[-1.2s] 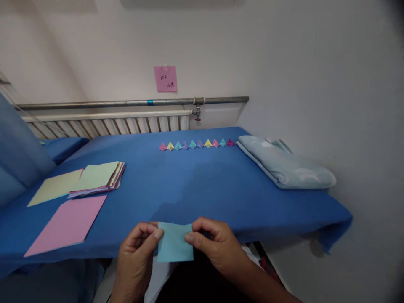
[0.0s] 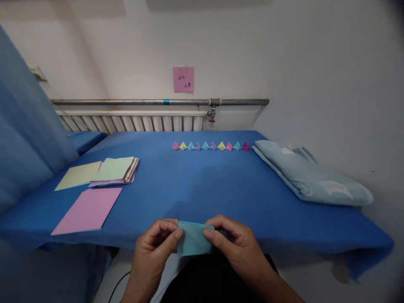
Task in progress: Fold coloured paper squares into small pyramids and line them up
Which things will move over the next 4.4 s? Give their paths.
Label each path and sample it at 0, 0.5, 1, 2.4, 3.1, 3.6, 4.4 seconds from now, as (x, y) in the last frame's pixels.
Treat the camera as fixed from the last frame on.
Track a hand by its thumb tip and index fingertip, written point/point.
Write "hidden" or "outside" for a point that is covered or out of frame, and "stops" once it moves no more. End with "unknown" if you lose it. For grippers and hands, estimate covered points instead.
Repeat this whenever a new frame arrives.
light blue folded paper: (194, 238) (193, 241) (193, 246) (193, 227) (194, 221) (196, 209) (193, 209)
left hand: (181, 230)/(177, 234) (182, 229)/(177, 235) (192, 233)/(190, 239) (193, 231)/(193, 226) (193, 231)/(186, 250) (193, 216)/(186, 229) (193, 217)/(197, 213)
right hand: (205, 229)/(204, 235) (205, 224)/(205, 236) (201, 227)/(204, 239) (205, 223)/(210, 237) (202, 227)/(208, 241) (205, 214)/(210, 230) (201, 217)/(193, 209)

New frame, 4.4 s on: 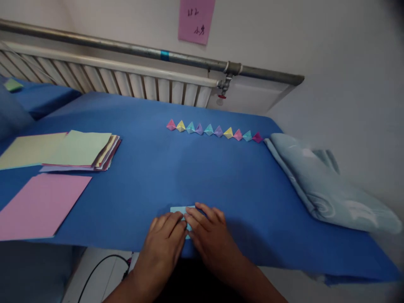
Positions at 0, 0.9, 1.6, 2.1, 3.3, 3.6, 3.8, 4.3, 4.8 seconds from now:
light blue folded paper: (184, 217) (184, 222) (184, 222) (185, 221) (178, 276) (185, 271) (186, 235) stops
left hand: (182, 230)/(188, 222) (170, 232)/(180, 221) (175, 249)/(183, 225) (173, 246)/(184, 225) (165, 261)/(161, 289) (170, 255)/(168, 279) (163, 238)/(169, 228) (171, 244)/(186, 235) (176, 242)/(184, 229)
right hand: (193, 230)/(183, 217) (197, 231)/(190, 216) (197, 233)/(191, 214) (192, 238)/(188, 214) (193, 268)/(192, 274) (195, 258)/(193, 240) (195, 231)/(191, 216) (196, 257)/(188, 238) (194, 250)/(189, 237)

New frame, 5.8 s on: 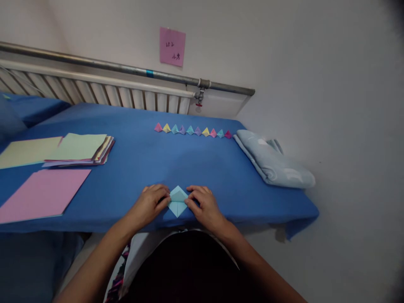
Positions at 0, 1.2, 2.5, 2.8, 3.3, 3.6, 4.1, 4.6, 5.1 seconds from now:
right hand: (186, 199)/(187, 203) (188, 198)/(190, 202) (188, 196)/(190, 201) (188, 196)/(193, 201) (190, 196)/(194, 199) (195, 194)/(193, 195) (192, 199)/(188, 196) (187, 198)/(186, 197) (188, 197)/(187, 198)

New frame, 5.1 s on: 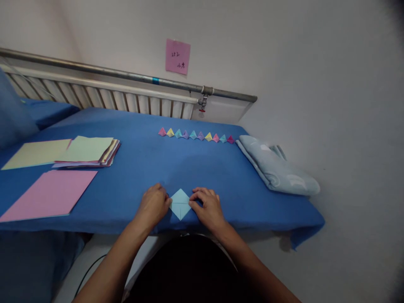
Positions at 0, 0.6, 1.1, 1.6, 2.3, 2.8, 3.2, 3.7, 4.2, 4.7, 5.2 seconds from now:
left hand: (168, 197)/(167, 200) (168, 196)/(170, 191) (169, 209)/(183, 203) (166, 211)/(180, 201) (171, 216)/(181, 206) (176, 212)/(178, 205) (172, 205)/(176, 206) (170, 201)/(171, 203) (170, 198)/(168, 201) stops
right hand: (191, 201)/(190, 202) (193, 201)/(190, 201) (196, 201)/(190, 202) (185, 200)/(181, 204) (190, 201)/(185, 203) (190, 203)/(185, 203) (181, 206)/(177, 202) (182, 201)/(179, 203) (182, 199)/(182, 203) (182, 199)/(179, 200) (178, 199)/(178, 200)

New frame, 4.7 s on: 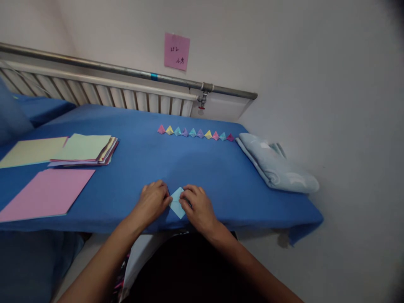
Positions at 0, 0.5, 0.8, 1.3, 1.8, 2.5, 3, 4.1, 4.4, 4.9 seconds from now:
light blue folded paper: (177, 203) (177, 204) (177, 204) (176, 204) (180, 203) (179, 202) (184, 187) (181, 204) (181, 203) (181, 200)
left hand: (170, 196)/(168, 199) (169, 195)/(167, 198) (169, 195)/(166, 198) (162, 195)/(159, 195) (167, 209)/(179, 202) (174, 199)/(181, 190) (182, 187)/(174, 190) (172, 207)/(179, 206) (171, 208)/(177, 205) (172, 199)/(171, 203)
right hand: (182, 198)/(179, 199) (178, 198)/(178, 199) (177, 198)/(178, 198) (178, 198)/(178, 198) (184, 198)/(183, 197) (203, 196)/(202, 196) (187, 197)/(185, 191) (188, 211)/(181, 206) (190, 209)/(186, 209) (191, 202)/(191, 207)

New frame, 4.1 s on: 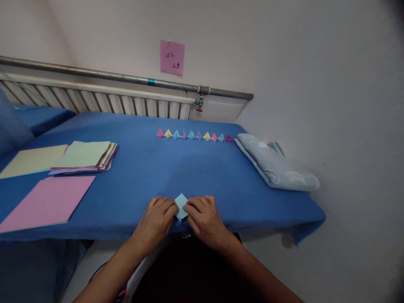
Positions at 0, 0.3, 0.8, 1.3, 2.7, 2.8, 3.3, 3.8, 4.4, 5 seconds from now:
left hand: (172, 211)/(180, 210) (172, 211)/(178, 208) (173, 203)/(171, 207) (173, 199)/(169, 205) (174, 199)/(168, 202) (174, 199)/(168, 201) (172, 199)/(168, 203) (169, 201)/(166, 205) (168, 201)/(166, 206) (171, 218)/(180, 208)
right hand: (189, 214)/(182, 209) (190, 212)/(186, 212) (191, 204)/(192, 210) (190, 204)/(194, 210) (192, 204)/(195, 209) (192, 204)/(194, 207) (181, 213)/(176, 204) (179, 206)/(176, 206) stops

